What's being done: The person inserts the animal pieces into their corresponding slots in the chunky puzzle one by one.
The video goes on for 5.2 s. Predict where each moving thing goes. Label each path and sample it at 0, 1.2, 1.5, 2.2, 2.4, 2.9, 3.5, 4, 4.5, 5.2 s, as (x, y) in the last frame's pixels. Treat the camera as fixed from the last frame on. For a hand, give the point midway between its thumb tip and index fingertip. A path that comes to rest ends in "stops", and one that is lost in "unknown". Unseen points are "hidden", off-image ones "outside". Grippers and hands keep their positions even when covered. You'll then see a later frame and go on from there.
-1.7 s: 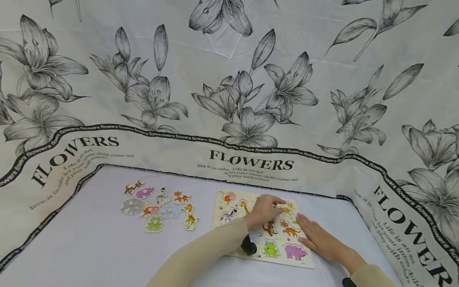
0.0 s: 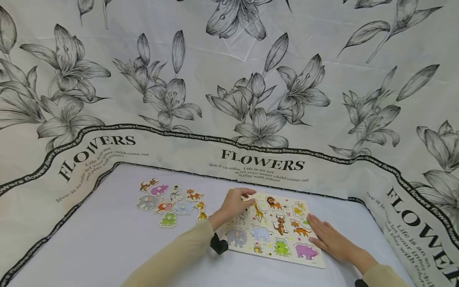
left hand: (263, 195) (236, 193) (229, 192) (214, 189) (210, 188) (203, 188) (202, 190) stops

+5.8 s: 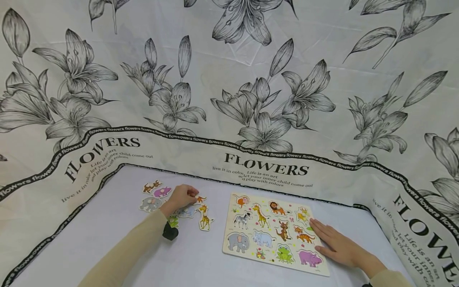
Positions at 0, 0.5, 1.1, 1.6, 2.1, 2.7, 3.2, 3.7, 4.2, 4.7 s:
orange tiger puzzle piece: (199, 199) (199, 199) (199, 199) (199, 198) (201, 195) (205, 198) (214, 200) (224, 203) (236, 211) (247, 214)
left hand: (205, 196) (205, 197) (205, 197) (205, 196) (207, 194) (211, 196) (221, 198) (230, 201) (241, 208) (253, 212)

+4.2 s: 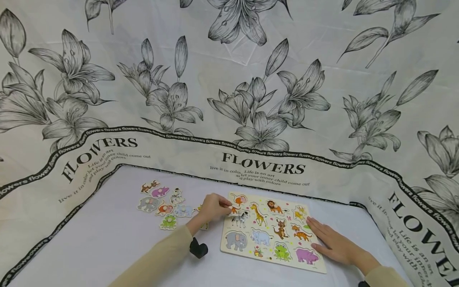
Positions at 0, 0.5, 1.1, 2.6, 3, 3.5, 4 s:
orange tiger puzzle piece: (234, 210) (244, 213) (258, 215) (282, 223) (288, 226) (297, 229) (302, 234)
left hand: (239, 207) (250, 211) (264, 211) (287, 220) (293, 223) (301, 226) (305, 229)

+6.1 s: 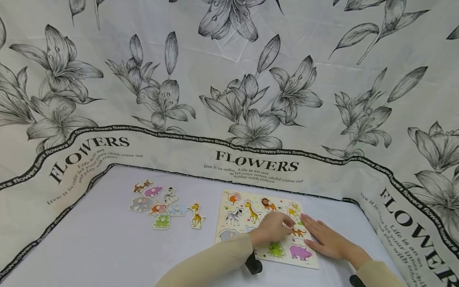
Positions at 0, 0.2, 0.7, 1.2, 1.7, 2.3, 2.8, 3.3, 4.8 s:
left hand: (300, 227) (294, 224) (280, 218) (262, 211) (245, 208) (219, 205) (206, 208) (205, 211) (207, 212)

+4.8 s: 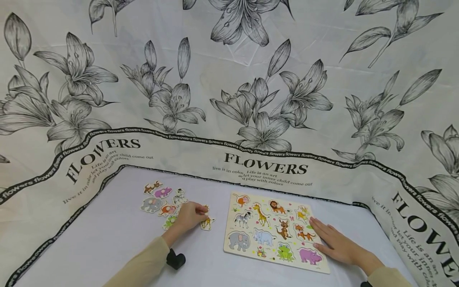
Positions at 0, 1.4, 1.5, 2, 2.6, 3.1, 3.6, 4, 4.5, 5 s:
yellow giraffe puzzle piece: (207, 219) (230, 217) (233, 217) (245, 217) (254, 216) (260, 216) stops
left hand: (216, 213) (238, 210) (241, 210) (253, 209) (263, 209) (266, 210) stops

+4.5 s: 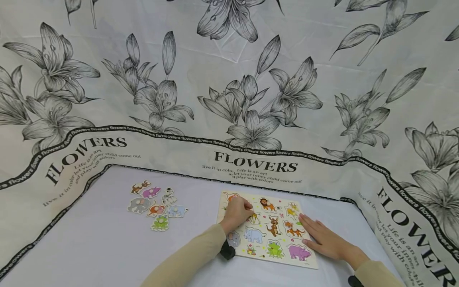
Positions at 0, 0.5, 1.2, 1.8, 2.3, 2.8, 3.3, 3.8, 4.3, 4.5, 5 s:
left hand: (260, 209) (260, 209) (258, 214) (244, 211) (227, 209) (209, 210) (190, 213) (177, 211) (165, 201) (160, 198) (151, 191)

